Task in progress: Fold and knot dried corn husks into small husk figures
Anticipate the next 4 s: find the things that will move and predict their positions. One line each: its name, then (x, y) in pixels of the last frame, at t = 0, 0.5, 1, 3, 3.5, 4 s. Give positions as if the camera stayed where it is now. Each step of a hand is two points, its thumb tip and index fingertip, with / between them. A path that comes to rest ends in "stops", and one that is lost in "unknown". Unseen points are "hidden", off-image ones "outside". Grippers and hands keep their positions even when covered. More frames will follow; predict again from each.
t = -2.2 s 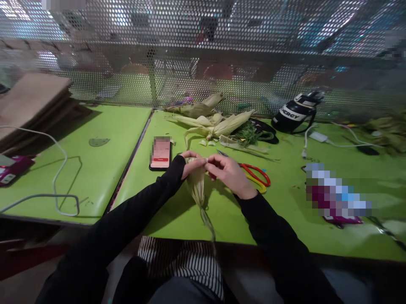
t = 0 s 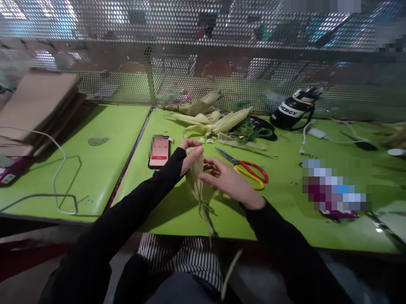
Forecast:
knotted pale corn husk bundle: (197, 179) (203, 161) (199, 169) (196, 173) (201, 182) (198, 164)
left hand: (203, 147)/(198, 146) (204, 153)/(202, 149) (203, 155)/(205, 155) (202, 155)/(197, 156) (201, 155)/(197, 156) (198, 155)/(192, 157)
right hand: (201, 175)/(201, 165) (205, 153)/(206, 154) (205, 157)/(205, 156) (209, 147)/(209, 139) (203, 158)/(204, 161) (219, 145)/(221, 144)

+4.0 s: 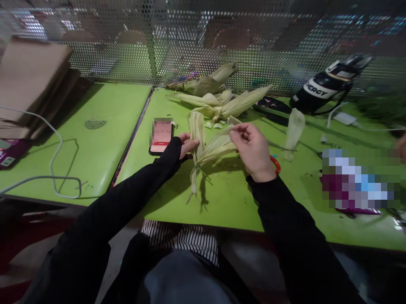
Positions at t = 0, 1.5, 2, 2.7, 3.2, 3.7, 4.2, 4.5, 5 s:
knotted pale corn husk bundle: (202, 151) (194, 157) (202, 166) (216, 137) (207, 128) (219, 131) (219, 135) (216, 136) (202, 132)
left hand: (204, 141)/(197, 143) (197, 125)/(192, 136) (201, 137)/(197, 141) (212, 149)/(209, 157) (207, 140)/(201, 146) (204, 141)/(215, 145) (208, 145)/(213, 145) (204, 139)/(207, 138) (203, 144)/(205, 146)
right hand: (229, 130)/(231, 129) (213, 154)/(217, 150) (204, 144)/(207, 142) (240, 121)/(241, 117) (226, 133)/(228, 129) (215, 137)/(214, 139) (214, 138)/(216, 140) (219, 132)/(221, 142) (222, 130)/(216, 135)

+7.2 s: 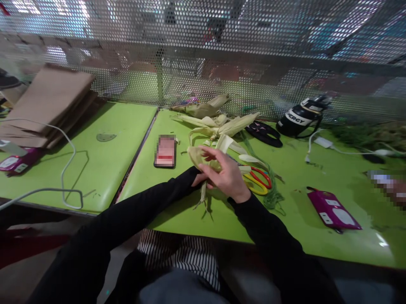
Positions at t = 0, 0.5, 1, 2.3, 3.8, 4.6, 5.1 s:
knotted pale corn husk bundle: (203, 163) (210, 167) (211, 172) (215, 190) (219, 149) (217, 148) (212, 157)
right hand: (202, 163)/(201, 147) (210, 154)/(210, 154) (211, 153)/(213, 160) (205, 159)/(205, 162) (213, 152)/(217, 159) (214, 155)/(220, 160) (223, 153)/(219, 151)

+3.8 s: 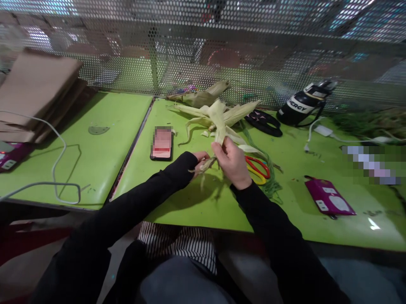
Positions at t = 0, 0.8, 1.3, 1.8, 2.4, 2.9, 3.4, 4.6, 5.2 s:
knotted pale corn husk bundle: (218, 139) (216, 138) (210, 148) (204, 146) (203, 146) (207, 146) (201, 146) (201, 157) (200, 150)
left hand: (210, 161)/(208, 168) (192, 249)/(193, 254) (211, 165)/(206, 160) (209, 161)/(212, 161) (205, 161)/(206, 160) (204, 159)/(208, 159) (204, 157)/(203, 156) unknown
right hand: (212, 143)/(216, 150) (213, 145)/(219, 151) (222, 143)/(218, 141) (204, 154)/(211, 163) (211, 150)/(215, 147) (209, 151)/(212, 153) (210, 149)/(211, 162) (200, 156)/(196, 153) (192, 173)/(192, 165)

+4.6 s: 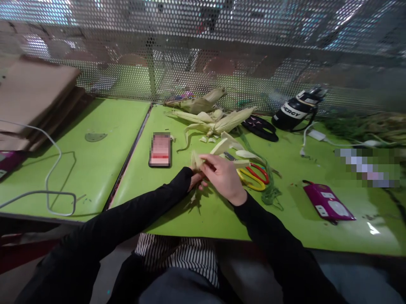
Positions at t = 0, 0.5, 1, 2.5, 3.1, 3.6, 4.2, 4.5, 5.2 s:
knotted pale corn husk bundle: (200, 164) (199, 156) (200, 156) (195, 152) (201, 159) (200, 160) (203, 156) (194, 161) (202, 166)
right hand: (198, 163)/(194, 159) (191, 180)/(191, 172) (201, 170)/(192, 167) (208, 160)/(209, 162) (208, 159)/(208, 160) (201, 167)/(205, 168) (211, 162)/(208, 161) (199, 190)/(190, 191) (200, 174)/(201, 176)

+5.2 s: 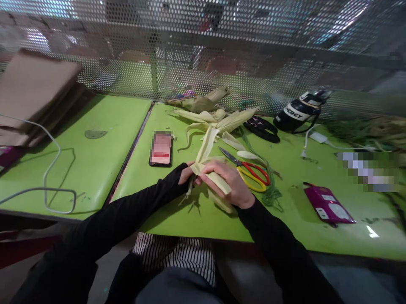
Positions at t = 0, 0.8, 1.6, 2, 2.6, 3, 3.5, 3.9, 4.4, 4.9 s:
knotted pale corn husk bundle: (203, 165) (201, 156) (211, 169) (198, 168) (199, 168) (197, 167) (196, 167) (197, 164) (189, 162) (204, 159)
right hand: (201, 174)/(202, 176) (205, 163)/(207, 165) (212, 162)/(216, 150) (206, 171)/(211, 164) (193, 177)/(191, 165) (206, 166)/(206, 168) (205, 166)/(205, 166) (204, 165)/(205, 166) (199, 177)/(188, 175) (208, 166)/(204, 165)

